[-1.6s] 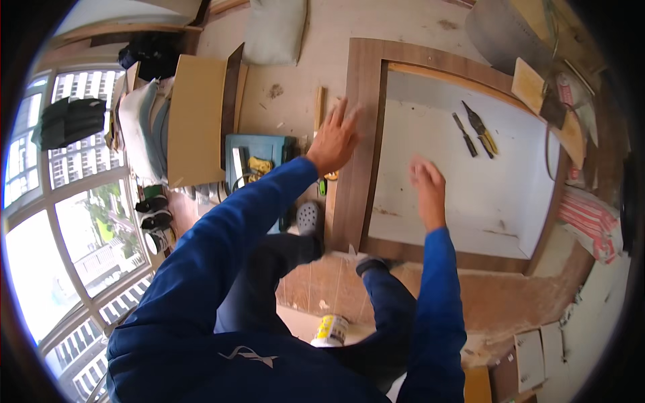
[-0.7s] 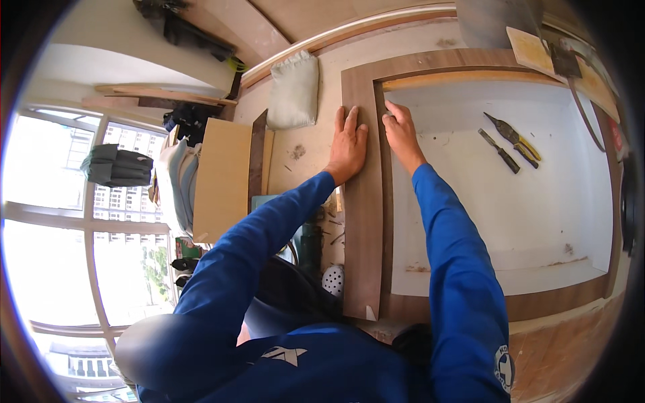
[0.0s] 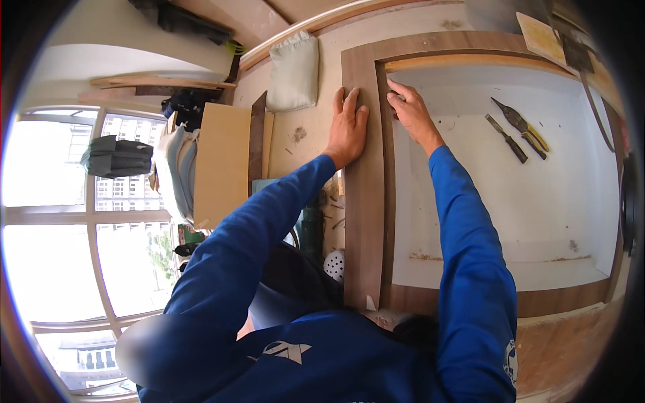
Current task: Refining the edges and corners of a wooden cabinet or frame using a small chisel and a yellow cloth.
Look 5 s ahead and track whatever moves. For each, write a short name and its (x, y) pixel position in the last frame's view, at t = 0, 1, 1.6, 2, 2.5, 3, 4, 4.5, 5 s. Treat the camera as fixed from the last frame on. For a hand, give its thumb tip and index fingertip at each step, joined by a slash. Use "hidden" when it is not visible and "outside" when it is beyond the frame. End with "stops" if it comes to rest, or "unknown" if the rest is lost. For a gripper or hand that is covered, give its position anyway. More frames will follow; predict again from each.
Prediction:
small chisel with black handle: (506, 138) (506, 138) (506, 138) (506, 138) (507, 138) (435, 163) (400, 169) (401, 158) (400, 154)
right hand: (389, 92)/(387, 79) (415, 248)/(406, 237) (412, 272)/(407, 267) (437, 233)/(433, 234) (511, 147)/(511, 131) (441, 164)/(437, 147) (408, 161)/(404, 147) (407, 151)/(402, 138) (406, 147)/(401, 133)

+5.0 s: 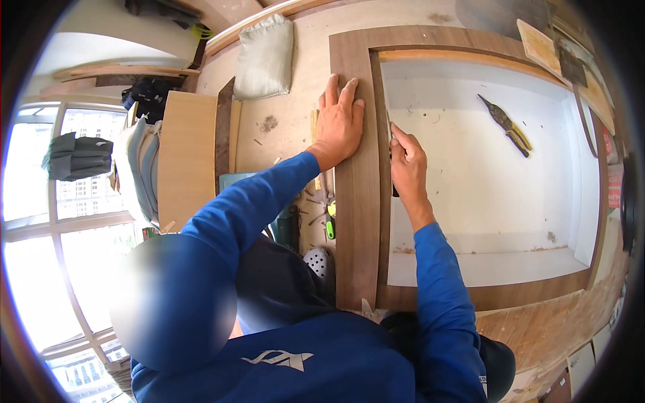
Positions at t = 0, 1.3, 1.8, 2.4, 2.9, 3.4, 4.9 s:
small chisel with black handle: (392, 149) (393, 144) (391, 131) (390, 128) (392, 131) (392, 130) (403, 110)
right hand: (396, 141)/(391, 126) (396, 135)/(391, 119) (394, 124)/(390, 109) (394, 121)/(390, 106) (394, 119)/(390, 107) (395, 114)/(392, 104) (394, 84)/(392, 91)

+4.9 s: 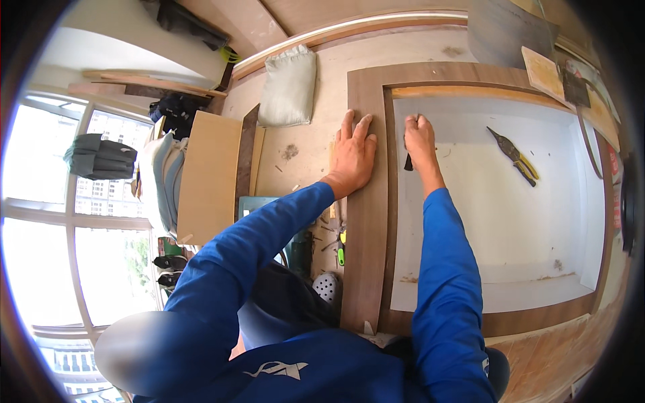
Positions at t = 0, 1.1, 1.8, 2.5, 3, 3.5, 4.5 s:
small chisel with black handle: (411, 144) (406, 146) (404, 143) (406, 146) (401, 144) (400, 142) (400, 136)
left hand: (371, 138)/(367, 117) (372, 137)/(366, 115) (371, 138)/(365, 116) (379, 139)/(366, 115) (394, 139)/(365, 121) stops
right hand: (405, 118)/(403, 126) (406, 146)/(404, 133) (407, 149)/(402, 130) (407, 146)/(403, 133) (405, 145)/(400, 128) (404, 144)/(399, 127) (403, 137)/(400, 122)

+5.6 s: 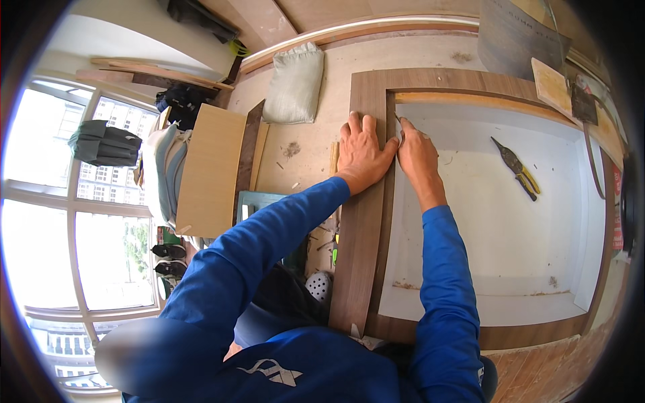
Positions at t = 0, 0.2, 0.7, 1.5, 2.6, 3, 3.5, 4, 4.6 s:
left hand: (394, 142)/(370, 123) (393, 142)/(369, 122) (392, 141)/(370, 123) (398, 141)/(370, 123) (395, 124)/(367, 97) stops

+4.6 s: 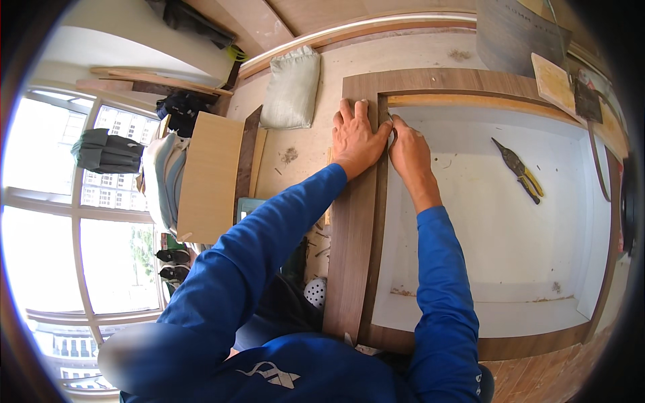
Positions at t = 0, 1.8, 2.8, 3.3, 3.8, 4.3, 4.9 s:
small chisel with black handle: (395, 132) (395, 126) (419, 131) (427, 137) (407, 146) (438, 145) (413, 170)
left hand: (388, 125)/(364, 105) (388, 123)/(365, 108) (396, 107)/(384, 94) (320, 54)/(321, 62) (335, 123)/(314, 103) (387, 123)/(392, 124) (271, 112)/(268, 105)
right hand: (399, 134)/(396, 118) (398, 129)/(395, 120) (416, 126)/(415, 123) (427, 133)/(424, 133) (405, 142)/(403, 133) (435, 141)/(434, 131) (418, 170)/(416, 157)

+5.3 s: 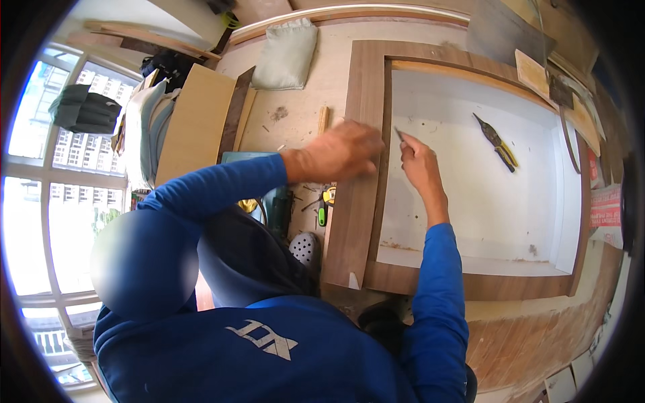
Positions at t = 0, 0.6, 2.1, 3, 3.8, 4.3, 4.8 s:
small chisel with black handle: (406, 146) (412, 155) (390, 120) (387, 118) (386, 116) (387, 113) (385, 110)
left hand: (368, 159)/(378, 132) (378, 169)/(370, 155) unknown
right hand: (406, 141)/(405, 131) (415, 153)/(412, 146) (389, 117)/(386, 107) (390, 118)/(388, 103) (390, 117)/(387, 103) (390, 115)/(387, 101) (390, 111)/(388, 97)

